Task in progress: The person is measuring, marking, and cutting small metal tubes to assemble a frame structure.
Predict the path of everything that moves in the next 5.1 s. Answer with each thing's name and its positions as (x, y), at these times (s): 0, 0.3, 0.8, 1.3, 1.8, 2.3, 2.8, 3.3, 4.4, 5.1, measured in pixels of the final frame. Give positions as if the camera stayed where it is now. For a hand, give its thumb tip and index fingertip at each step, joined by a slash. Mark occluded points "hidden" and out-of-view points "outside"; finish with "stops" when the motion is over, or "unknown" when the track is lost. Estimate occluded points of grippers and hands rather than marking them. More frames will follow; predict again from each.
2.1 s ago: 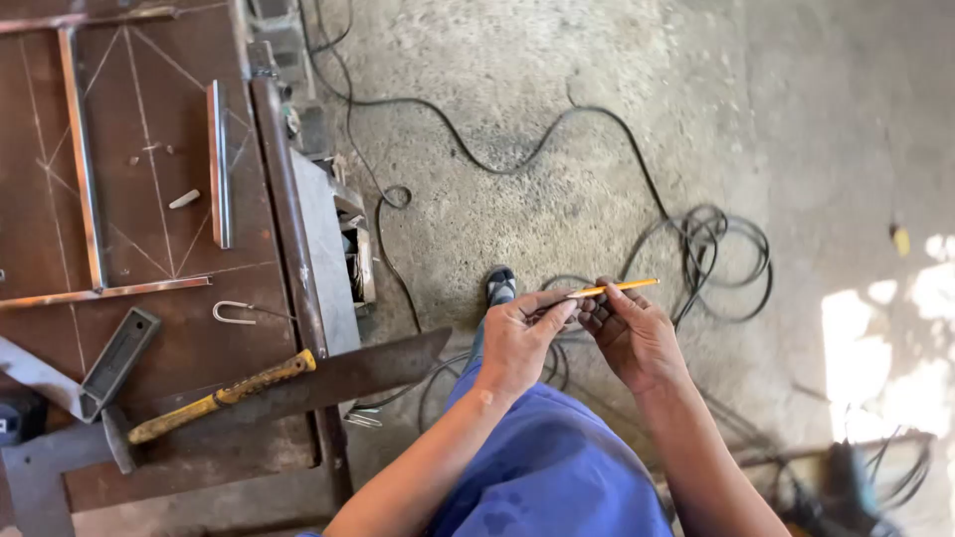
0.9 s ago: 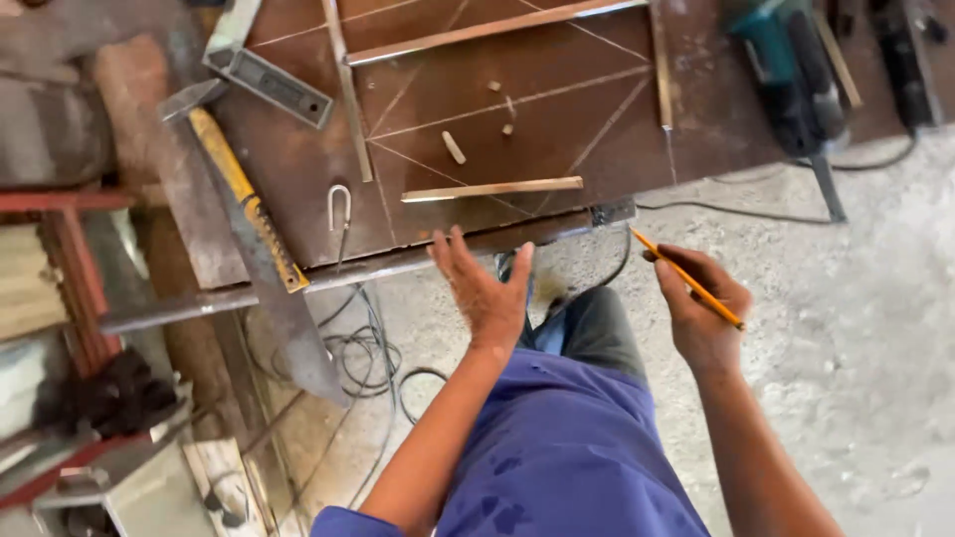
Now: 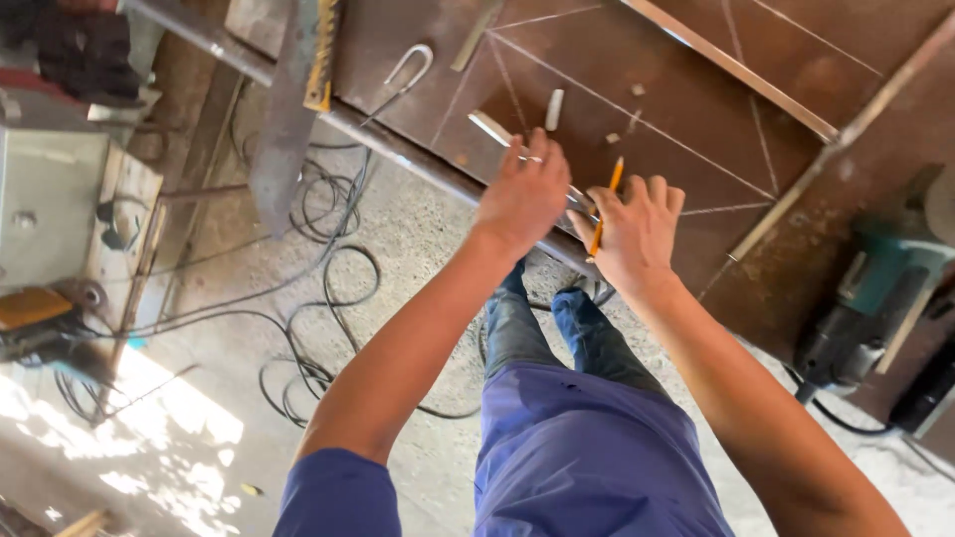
orange pencil: (606, 206) (608, 207) (600, 203) (716, 232) (673, 257) (669, 264) (684, 253) (699, 260) (683, 253) (696, 296)
short metal tube with mitred ends: (534, 161) (533, 153) (526, 145) (549, 158) (574, 167) (556, 173) (561, 178) (567, 174) (591, 172) (632, 199)
short square metal tube: (531, 167) (538, 161) (533, 157) (547, 173) (547, 173) (547, 173) (602, 189) (608, 195) (583, 193) (583, 193)
left hand: (553, 176)/(559, 159) (560, 175)/(558, 167) (560, 178)/(558, 174) (546, 174)/(548, 180) (551, 177)/(551, 176) (558, 191)/(563, 196) (648, 203)/(636, 209) (649, 201)/(640, 203) (586, 200)/(589, 193) (584, 207)/(593, 202)
right hand: (573, 213)/(593, 195) (587, 202)/(599, 199) (582, 197)/(592, 193) (685, 217)/(684, 200) (644, 245)/(647, 232) (643, 237)/(644, 228) (666, 237)/(672, 238) (671, 250)/(685, 244) (664, 230)/(664, 215) (669, 269)/(674, 260)

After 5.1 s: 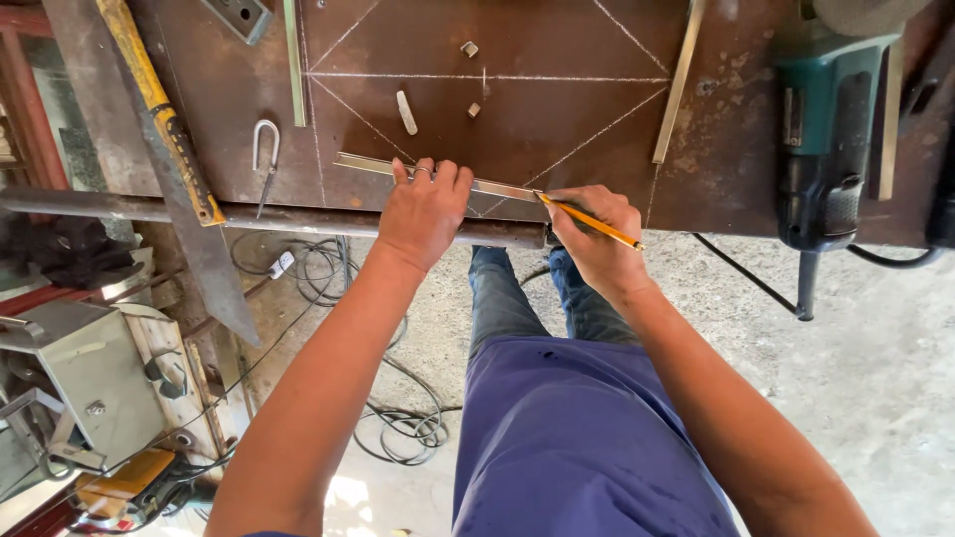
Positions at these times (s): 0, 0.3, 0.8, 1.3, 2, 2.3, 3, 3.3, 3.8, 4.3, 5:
orange pencil: (589, 221) (589, 222) (590, 222) (622, 139) (368, 98) (378, 104) (368, 125) (409, 61) (653, 19) (603, 33) (614, 81)
short metal tube with mitred ends: (439, 176) (439, 178) (439, 177) (431, 181) (480, 158) (479, 150) (464, 158) (458, 162) (485, 234) (502, 254) (456, 187)
left hand: (454, 184)/(460, 174) (452, 185)/(462, 174) (452, 187)/(461, 173) (453, 188)/(455, 181) (564, 183)/(565, 163) (580, 180)/(582, 165) (589, 191)/(587, 163) (546, 169)/(522, 158) (566, 238)/(556, 226) (565, 255)/(551, 240) (465, 203)/(474, 186)
right hand: (550, 208)/(546, 198) (549, 209)/(545, 199) (554, 212)/(549, 205) (555, 144)/(558, 124) (376, 142)/(379, 142) (384, 144)/(380, 140) (369, 159)/(364, 157) (405, 104)/(393, 96) (632, 66)/(643, 58) (607, 95)/(632, 92) (837, 146)/(851, 137)

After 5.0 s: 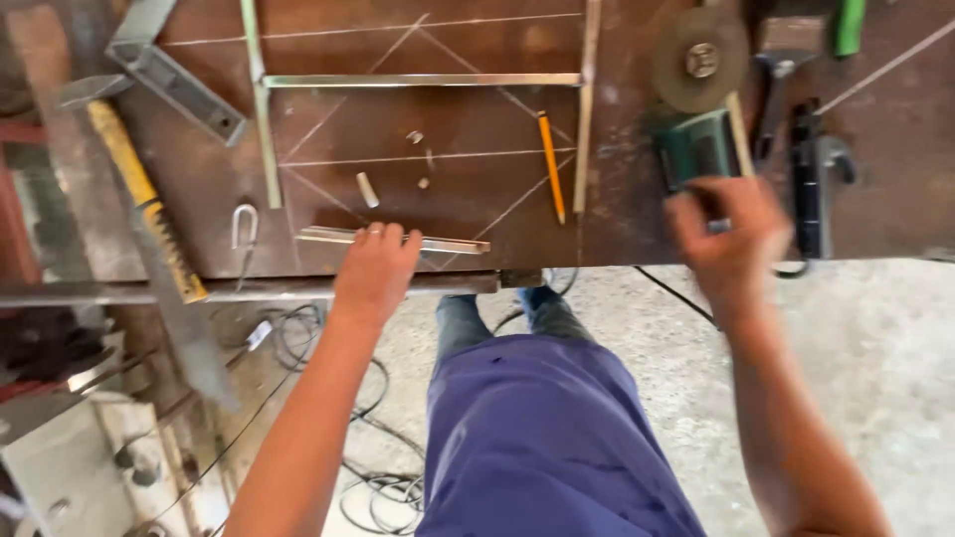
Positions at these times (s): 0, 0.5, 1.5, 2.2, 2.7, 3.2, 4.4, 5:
short metal tube with mitred ends: (395, 239) (352, 232) (330, 225) (286, 215) (286, 215) (286, 215) (328, 237) (327, 234)
short square metal tube: (391, 245) (363, 236) (336, 231) (284, 220) (284, 220) (284, 220) (337, 236) (342, 231)
green marker: (851, 24) (851, 24) (851, 24) (648, 179) (510, 284) (613, 307) (446, 237) (448, 239)
left hand: (405, 252)/(412, 237) (408, 237)/(402, 229) (377, 235)/(364, 215) (434, 255)/(419, 247) (437, 223)/(446, 270) (457, 140)/(442, 141) (407, 231)/(362, 204) (407, 229)/(361, 203)
right hand: (680, 193)/(686, 186) (443, 247)/(439, 233) (516, 200)/(516, 174) outside (508, 292)/(498, 284) (579, 346)/(580, 303) (432, 239)/(441, 231) (439, 244)/(436, 230)

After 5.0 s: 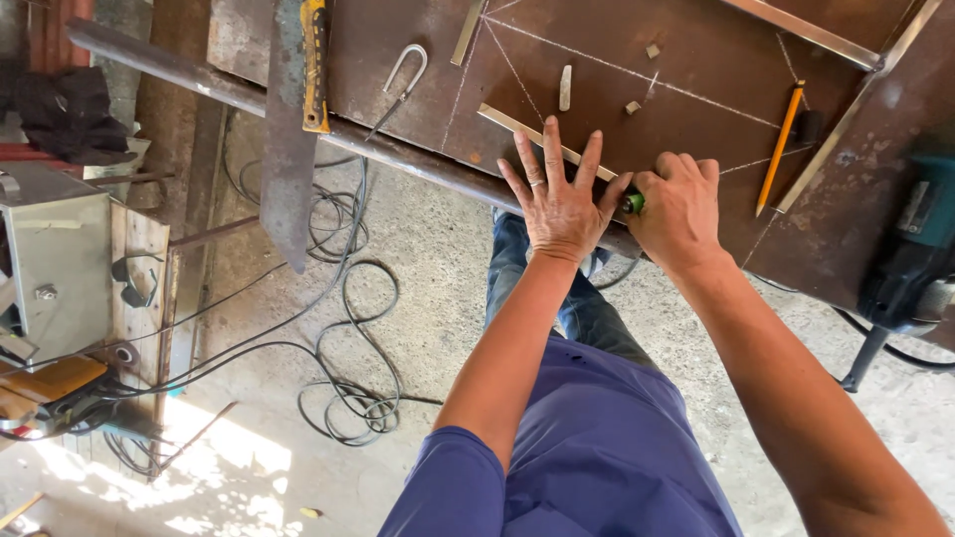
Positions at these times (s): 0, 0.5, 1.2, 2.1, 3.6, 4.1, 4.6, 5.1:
short metal tube with mitred ends: (560, 149) (567, 162) (565, 170) (558, 172) (581, 146) (593, 157) (551, 148) (524, 147)
green marker: (633, 203) (866, 243) (713, 260) (695, 248) (565, 74) (602, 55) (932, 87) (863, 232)
black marker cap: (807, 127) (807, 127) (807, 127) (807, 127) (807, 127) (807, 127) (807, 127) (796, 148)
left hand: (631, 177)/(600, 131) (626, 183)/(594, 141) (631, 195)/(601, 154) (633, 197)/(601, 158) (620, 152)/(589, 125) (625, 157)/(592, 127) (609, 152)/(563, 106) (814, 117)/(779, 100)
right hand: (632, 205)/(639, 190) (867, 211)/(845, 194) (709, 247)/(715, 223) (689, 239)/(695, 231) (490, 87)/(481, 80) (495, 69)/(503, 64) outside/(926, 29) (919, 276)/outside

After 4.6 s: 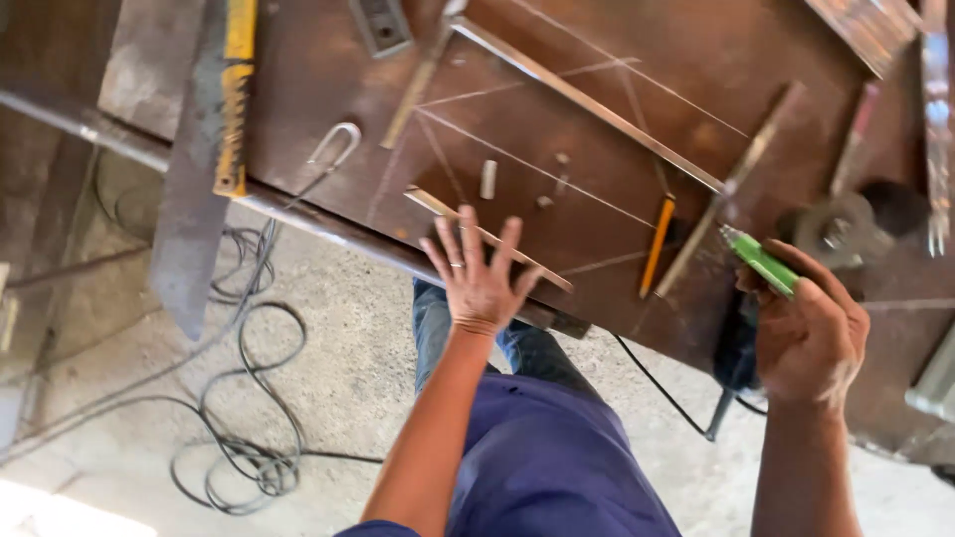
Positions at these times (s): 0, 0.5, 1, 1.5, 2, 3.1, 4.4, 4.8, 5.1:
short metal tube with mitred ends: (489, 240) (465, 233) (465, 233) (465, 233) (498, 233) (300, 130) (233, 285) stops
short square metal tube: (488, 245) (488, 245) (488, 245) (488, 245) (488, 245) (488, 245) (491, 227) (437, 300) (444, 286)
green marker: (764, 263) (715, 351) (688, 333) (604, 289) (737, 191) (752, 180) stops
black marker cap: (675, 234) (676, 270) (678, 312) (716, 226) (749, 154) (785, 138) stops
teal angle grinder: (754, 313) (754, 313) (754, 313) (754, 313) (754, 313) (754, 313) (808, 311) (780, 294) (689, 307)
left hand: (547, 265)/(517, 223) (691, 262)/(669, 243) (688, 343)/(711, 331) (634, 234)/(605, 255) (465, 138)/(451, 163) (312, 109)/(297, 120) (493, 238)/(495, 232) (460, 297)/(442, 291) (468, 290)/(436, 288)
right hand: (799, 299)/(776, 249) (758, 406)/(783, 387) (731, 401)/(753, 382) (618, 316)/(624, 289) (738, 197)/(758, 189) (744, 321)/(790, 329) (821, 338)/(771, 311) (751, 343)/(760, 312) (680, 378)/(719, 310)

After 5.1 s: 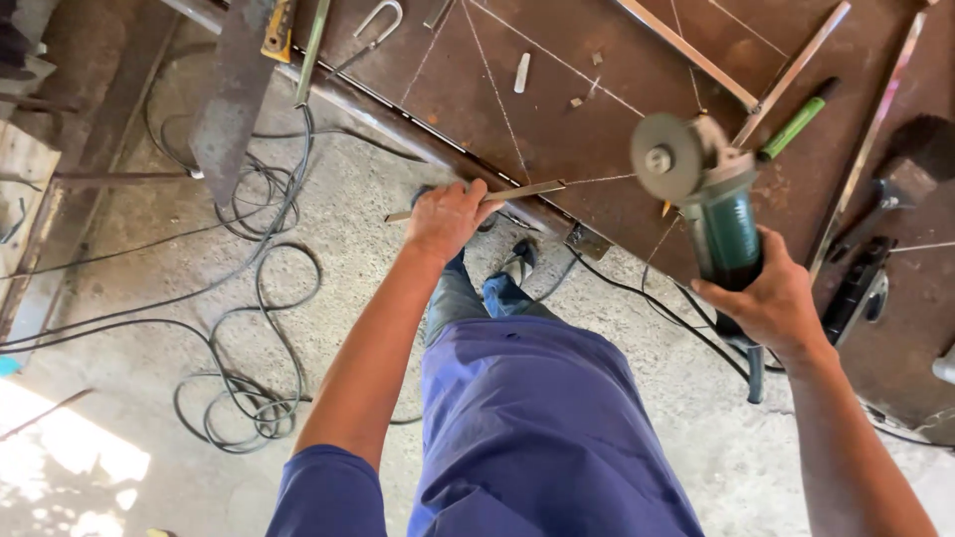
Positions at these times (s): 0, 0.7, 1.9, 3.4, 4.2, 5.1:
short square metal tube: (476, 200) (498, 164) (509, 145) stops
teal angle grinder: (721, 224) (691, 231) (695, 235) (691, 238) stops
left hand: (500, 202)/(468, 200) (503, 180)/(516, 165) (554, 175)/(539, 151) stops
right hand: (703, 292)/(750, 230) (691, 305)/(734, 243) (685, 311)/(734, 247) (675, 315)/(725, 247) stops

